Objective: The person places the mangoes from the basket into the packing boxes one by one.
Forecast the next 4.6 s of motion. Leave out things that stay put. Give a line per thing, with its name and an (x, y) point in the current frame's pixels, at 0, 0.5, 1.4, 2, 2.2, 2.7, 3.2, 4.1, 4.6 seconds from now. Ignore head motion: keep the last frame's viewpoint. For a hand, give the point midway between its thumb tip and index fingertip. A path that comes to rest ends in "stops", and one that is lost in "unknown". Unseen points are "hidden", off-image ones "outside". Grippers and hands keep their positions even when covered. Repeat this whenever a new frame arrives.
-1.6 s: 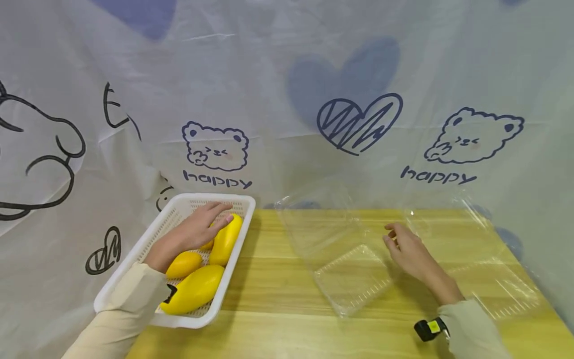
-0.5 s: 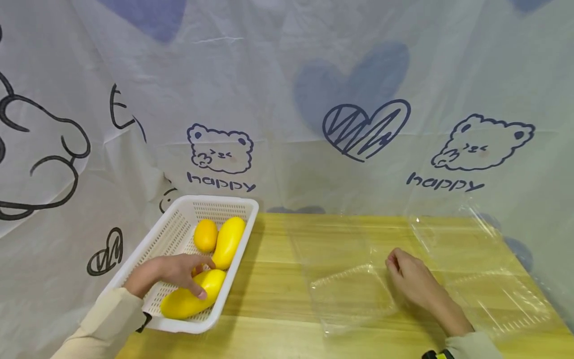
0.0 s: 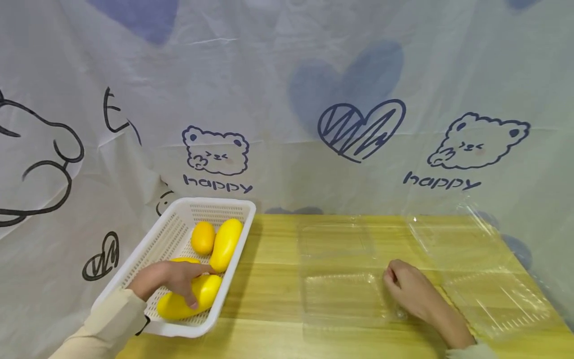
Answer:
large yellow mango: (190, 298) (191, 299) (191, 293) (194, 272) (201, 259) (206, 243) (213, 229) (228, 220) (243, 224)
left hand: (210, 283) (213, 280) (215, 276) (215, 257) (219, 244) (219, 220) (219, 204) (222, 198) (241, 201)

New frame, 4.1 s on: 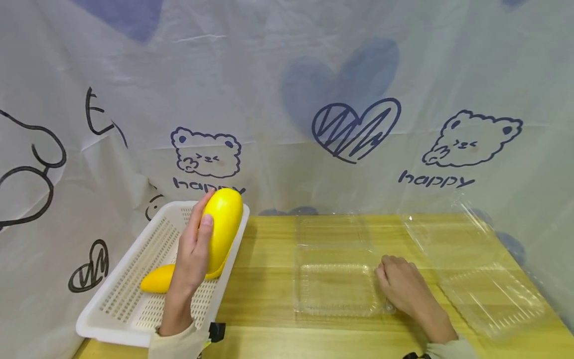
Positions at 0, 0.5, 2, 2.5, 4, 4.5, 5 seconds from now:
large yellow mango: (221, 226) (237, 230) (288, 247) (302, 255) (330, 275) (336, 285) (336, 289)
left hand: (214, 202) (234, 205) (283, 222) (298, 232) (332, 259) (337, 273) (340, 279)

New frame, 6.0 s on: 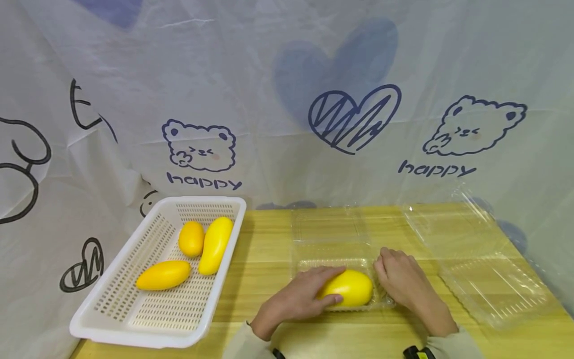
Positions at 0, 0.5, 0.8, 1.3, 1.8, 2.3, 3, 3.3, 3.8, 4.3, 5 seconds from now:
left hand: (339, 276) (339, 277) (338, 278) (337, 275) (325, 260) (285, 235) (244, 217) (228, 211) (206, 220) (191, 249) (184, 266)

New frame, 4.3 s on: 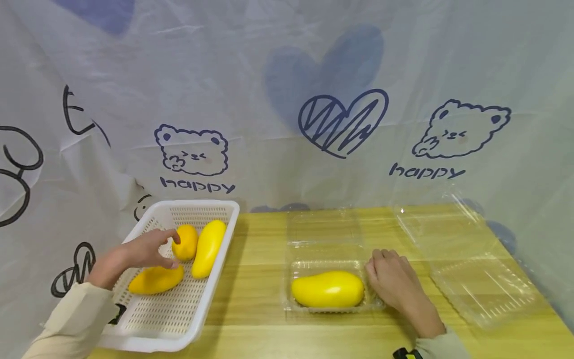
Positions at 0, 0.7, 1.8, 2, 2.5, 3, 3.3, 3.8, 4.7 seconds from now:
medium orange-yellow mango: (157, 279) (157, 279) (153, 278) (152, 278) (155, 269) (162, 258) (174, 249) (178, 229) (199, 221)
left hand: (184, 252) (177, 269) unknown

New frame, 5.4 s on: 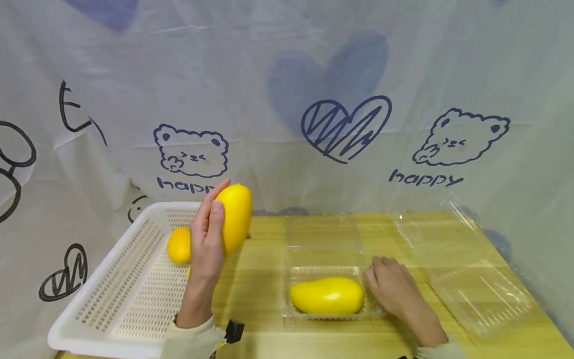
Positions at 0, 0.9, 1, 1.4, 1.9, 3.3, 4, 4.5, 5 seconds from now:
medium orange-yellow mango: (231, 219) (252, 222) (256, 221) (267, 220) (282, 221) (301, 247) (313, 253) (318, 261) (318, 266)
left hand: (226, 191) (247, 198) (250, 198) (260, 204) (274, 213) (305, 231) (313, 244) (318, 251) (318, 256)

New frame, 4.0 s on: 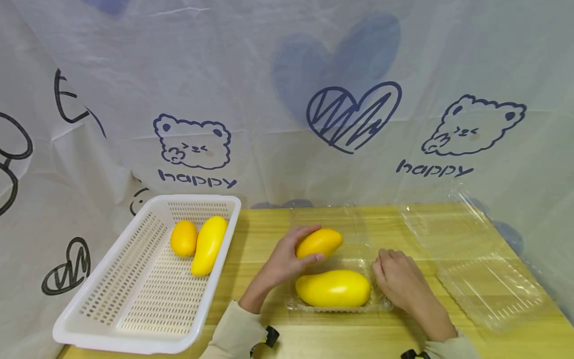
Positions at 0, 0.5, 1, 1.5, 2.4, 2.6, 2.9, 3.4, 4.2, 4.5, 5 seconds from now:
medium orange-yellow mango: (318, 246) (323, 255) (323, 260) (322, 264) stops
left hand: (319, 238) (323, 245) (324, 250) (323, 254) (308, 240) (295, 232) (285, 229) (290, 231) (291, 226) (290, 225) (289, 220)

